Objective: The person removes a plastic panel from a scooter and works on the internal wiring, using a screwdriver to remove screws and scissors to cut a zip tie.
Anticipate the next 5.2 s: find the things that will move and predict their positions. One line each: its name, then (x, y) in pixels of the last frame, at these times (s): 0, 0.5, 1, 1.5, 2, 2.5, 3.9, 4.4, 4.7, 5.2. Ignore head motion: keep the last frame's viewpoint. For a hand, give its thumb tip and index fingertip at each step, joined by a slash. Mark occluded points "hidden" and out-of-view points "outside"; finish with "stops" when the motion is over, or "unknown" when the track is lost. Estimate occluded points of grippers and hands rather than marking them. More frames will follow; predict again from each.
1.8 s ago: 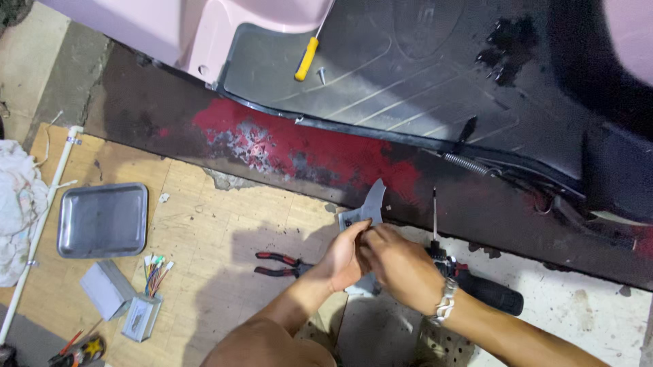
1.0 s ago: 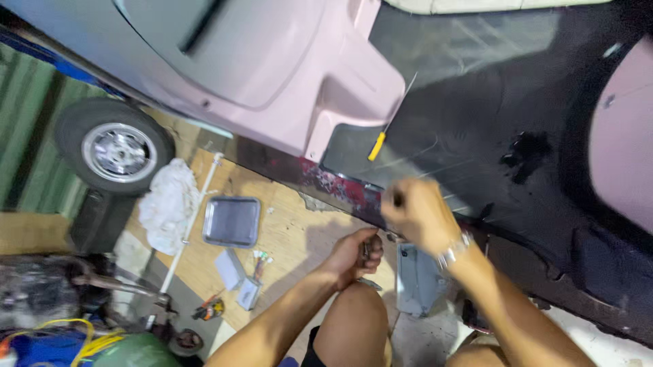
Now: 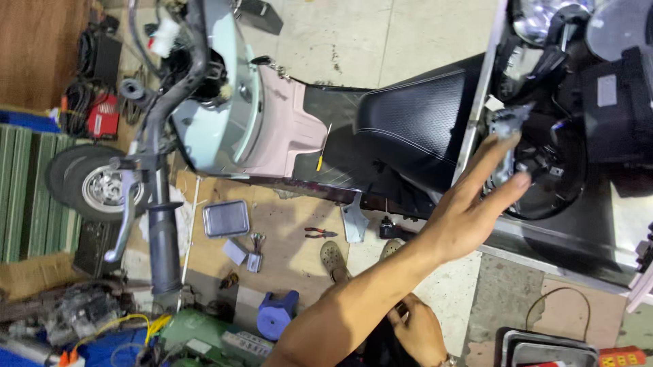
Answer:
pale blue scooter front panel: (186, 138) (186, 138) (186, 138) (186, 138) (186, 138) (193, 100) (95, 20) outside outside outside
left hand: (522, 183)/(513, 139) (345, 267)/(349, 264) (287, 275)/(293, 271) (168, 234)/(175, 232) (159, 127)/(166, 127) (240, 55)/(252, 51) (262, 64)/(262, 77) (243, 67)/(241, 77) (196, 56)/(198, 65) (184, 18)/(173, 26)
right hand: (389, 310)/(394, 296) (379, 295)/(378, 279) (302, 279)/(308, 265) (231, 195)/(243, 182) (237, 177)/(241, 183) (233, 211)/(236, 204) (179, 44)/(187, 57) (192, 28)/(190, 51) (90, 34)/(99, 47) (156, 165)/(144, 157)

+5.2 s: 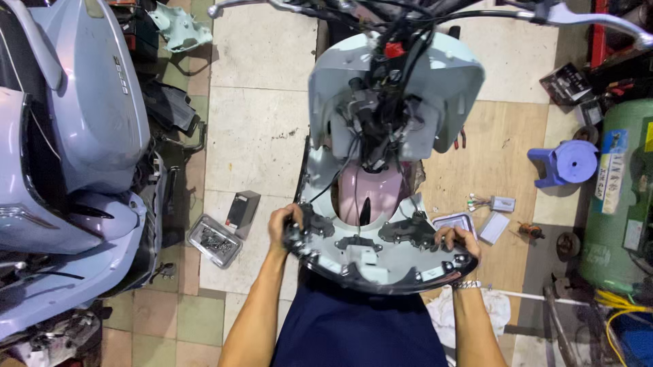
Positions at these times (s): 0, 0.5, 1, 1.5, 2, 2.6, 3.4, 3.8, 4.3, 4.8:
pale blue scooter front panel: (372, 250) (385, 253) (394, 266) stops
white wire connector: hidden hidden (437, 234) (431, 217) (444, 207) (423, 194) (432, 185) (429, 185) (461, 179) (483, 183)
left hand: (286, 208)/(296, 223) (325, 206)/(325, 205) (389, 244)/(381, 240) (377, 238)/(364, 238) (375, 210)/(379, 216) (357, 181)/(358, 189) (371, 184)/(363, 195) (370, 187)/(365, 193) (352, 173)/(346, 180) (384, 191)/(386, 188)
right hand: (460, 226)/(452, 245) (460, 220)/(461, 239) (422, 221)/(412, 207) (380, 175)/(376, 179) (371, 177)/(365, 184) (365, 172)/(356, 180) (370, 178)/(365, 183) (373, 177)/(368, 185) (411, 162)/(404, 170) (409, 162)/(402, 166)

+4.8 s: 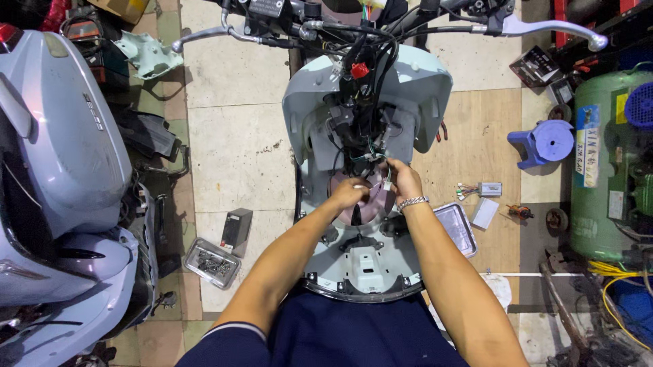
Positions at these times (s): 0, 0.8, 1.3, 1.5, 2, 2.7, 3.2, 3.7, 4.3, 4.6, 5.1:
white wire connector: (387, 187) (373, 194) (412, 175) (379, 187) (379, 187) (379, 187) (379, 187) (379, 187) (379, 187) hidden hidden
white connector with black cable: hidden hidden hidden hidden (387, 171) (381, 187) (387, 185) (387, 179) (382, 174) (364, 191) hidden
small black wired module: hidden hidden hidden hidden hidden hidden hidden hidden hidden (330, 163) (351, 168)
left hand: (370, 189)/(373, 187) (360, 181)/(360, 195) (355, 187)/(351, 197) (337, 187)/(335, 198) (352, 194)/(349, 203) (381, 176)/(381, 178) (387, 176)/(391, 176) (383, 173)/(387, 175) (366, 170)/(370, 169) (327, 161)/(332, 164) (366, 175)/(358, 175)
right hand: (392, 159)/(386, 164) (360, 179)/(367, 189) (399, 175)/(402, 178) (399, 195)/(400, 196) (394, 172)/(392, 181) (385, 197)/(379, 201) (390, 184)/(385, 191) (391, 177)/(385, 189) (385, 177)/(383, 192) (368, 178)/(363, 186) (367, 173)/(367, 165)

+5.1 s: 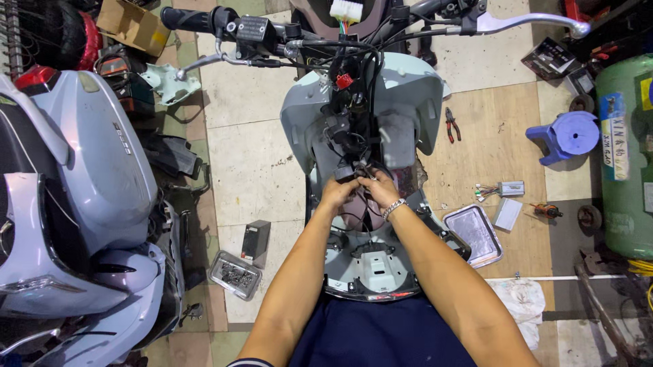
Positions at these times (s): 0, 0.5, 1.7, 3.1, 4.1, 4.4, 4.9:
small black wired module: (345, 174) (350, 172) (356, 193) hidden (399, 155) (400, 154) (397, 159)
left hand: (360, 180)/(353, 181) (357, 179)/(343, 163) (354, 206)/(355, 188) (339, 171)/(338, 170) (354, 174)/(355, 168) (358, 181)/(349, 167) (350, 173)/(347, 167)
right hand: (360, 178)/(361, 170) (367, 187)/(374, 160) (377, 175)/(374, 174) (392, 169)/(397, 171) (394, 157)/(395, 148) (394, 156)/(396, 149) (391, 161)/(393, 153)

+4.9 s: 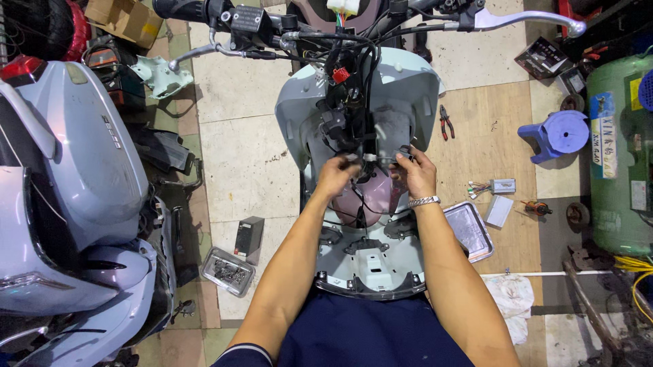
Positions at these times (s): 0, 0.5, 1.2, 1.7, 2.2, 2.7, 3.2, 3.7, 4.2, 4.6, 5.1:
small black wired module: (404, 153) (404, 158) (372, 159) (375, 141) (385, 129) (391, 109) (390, 99) (388, 104) (375, 109) (382, 110) (386, 102)
left hand: (356, 166)/(353, 159) (352, 186)/(353, 178) (346, 176)/(352, 161) (371, 158)/(364, 150) (374, 157)/(373, 149) (365, 158)/(365, 152) (367, 158)/(368, 151) (366, 160)/(368, 152) (370, 164)/(371, 156) (376, 130)/(371, 127) (375, 108)/(369, 103)
right hand: (398, 155)/(401, 146) (397, 160)/(399, 151) (372, 163)/(378, 149) (378, 147)/(385, 138) (381, 127)/(384, 125) (385, 110)/(391, 96) (383, 102)/(390, 90) (382, 112)/(377, 91) (377, 120)/(369, 111) (388, 120)/(386, 99) (386, 113)/(386, 90)

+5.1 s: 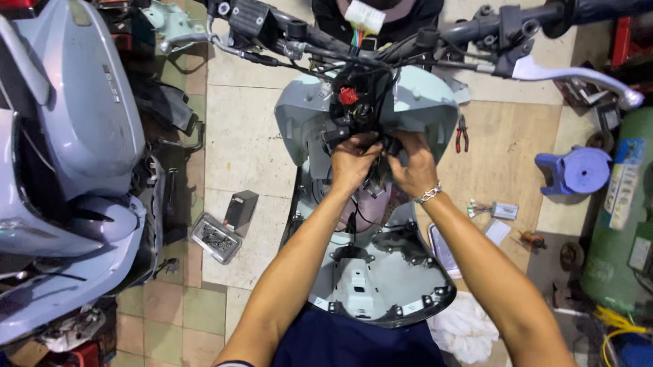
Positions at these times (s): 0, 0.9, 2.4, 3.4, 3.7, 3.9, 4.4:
small black wired module: (393, 145) (401, 128) (404, 134) (410, 161) (408, 177) (411, 145) (404, 120)
left hand: (381, 145)/(376, 136) (381, 141)/(378, 135) (391, 139)/(388, 135) (399, 169)/(396, 157) (379, 165)/(387, 160) (372, 174)/(374, 172) (376, 199)/(376, 197)
right hand: (392, 155)/(395, 132) (395, 136)/(398, 114) (406, 145)/(405, 120) (408, 173)/(406, 148) (421, 177)/(413, 158) (419, 152)/(419, 135) (398, 127)/(406, 109)

